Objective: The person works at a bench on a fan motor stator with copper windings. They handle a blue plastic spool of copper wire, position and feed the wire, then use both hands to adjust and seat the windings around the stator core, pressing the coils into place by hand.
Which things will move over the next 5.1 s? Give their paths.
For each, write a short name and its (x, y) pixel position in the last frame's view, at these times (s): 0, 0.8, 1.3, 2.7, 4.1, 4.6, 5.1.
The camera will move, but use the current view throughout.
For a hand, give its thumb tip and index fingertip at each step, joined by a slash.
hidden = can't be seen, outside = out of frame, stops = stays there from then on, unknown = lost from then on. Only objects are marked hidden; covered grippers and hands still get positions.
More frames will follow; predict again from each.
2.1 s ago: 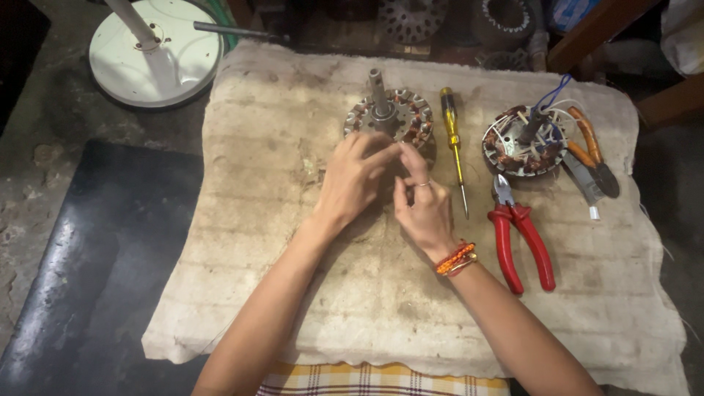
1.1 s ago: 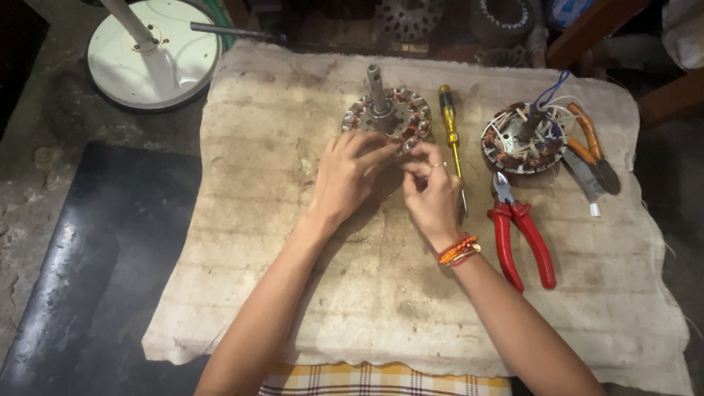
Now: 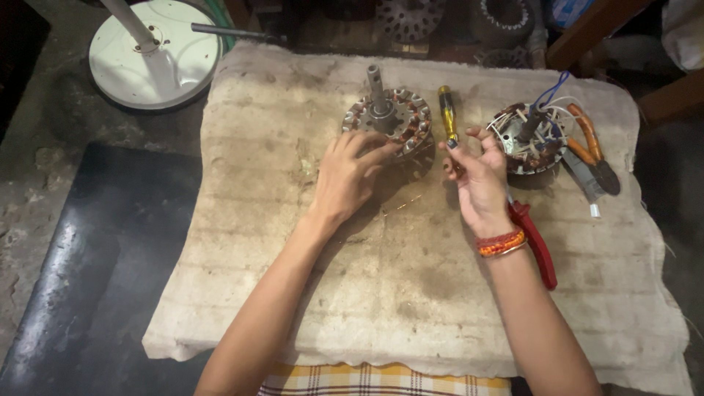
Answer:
thin copper wire strand: (431, 148) (420, 153) (423, 147) (418, 151) (413, 149) (396, 162) (397, 164)
right hand: (453, 146)/(466, 128) (430, 158)/(437, 136) (433, 147)/(439, 144) (425, 152)/(428, 153) (431, 150)/(438, 135) (399, 171)/(401, 156) (401, 170)/(407, 167)

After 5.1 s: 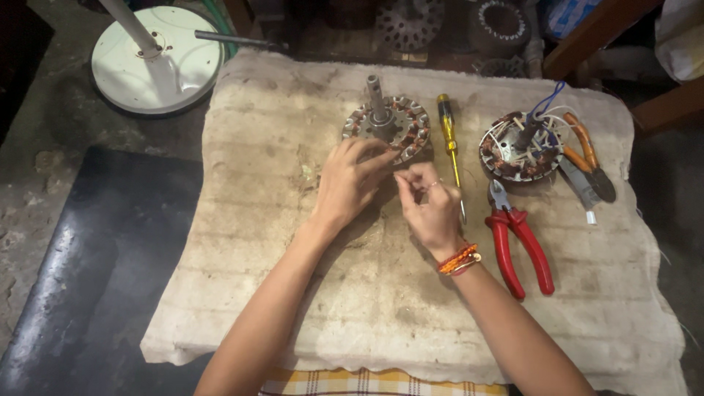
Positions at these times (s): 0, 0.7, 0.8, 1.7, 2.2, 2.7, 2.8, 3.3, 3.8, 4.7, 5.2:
thin copper wire strand: (396, 169) (398, 173) (401, 172) (416, 162) (414, 161) (414, 164) (416, 163) stops
left hand: (384, 175)/(393, 152) (383, 177)/(391, 156) (382, 178)/(392, 156) (372, 176)/(403, 154) (380, 180)/(402, 155) (382, 178)/(402, 155) (381, 179)/(402, 155) (378, 178)/(403, 155) (401, 190)/(401, 157) (388, 169)/(393, 151) (381, 162)/(382, 149)
right hand: (400, 176)/(406, 173) (400, 177)/(417, 171) (406, 175)/(418, 169) (431, 160)/(451, 153) (431, 160)/(448, 160) (420, 166)/(436, 155) (421, 164)/(436, 156) (427, 160)/(438, 152) (430, 159)/(449, 151) (430, 157)/(445, 161) (419, 165)/(439, 142)

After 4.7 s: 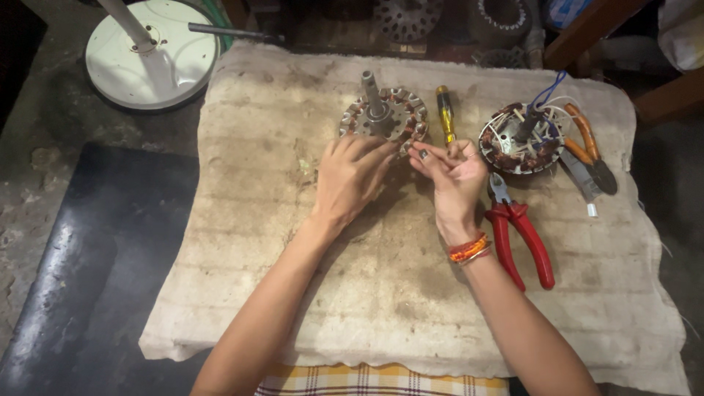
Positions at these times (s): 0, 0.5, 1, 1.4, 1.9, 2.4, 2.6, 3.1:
thin copper wire strand: (410, 151) (412, 152) (416, 154) (412, 148) (400, 141) (398, 145) stops
left hand: (387, 163)/(392, 144) (380, 157)/(381, 143) (404, 177)/(404, 157) (387, 167)/(389, 148) (375, 148)/(388, 128) (370, 149)/(374, 141) (368, 149)/(372, 141) (357, 141)/(357, 140)
right hand: (430, 151)/(445, 154) (418, 159)/(439, 135) (416, 159)/(437, 132) (431, 154)/(447, 130) (431, 150)/(448, 134) (428, 149)/(444, 132) (427, 152)/(445, 132) (425, 154)/(441, 133)

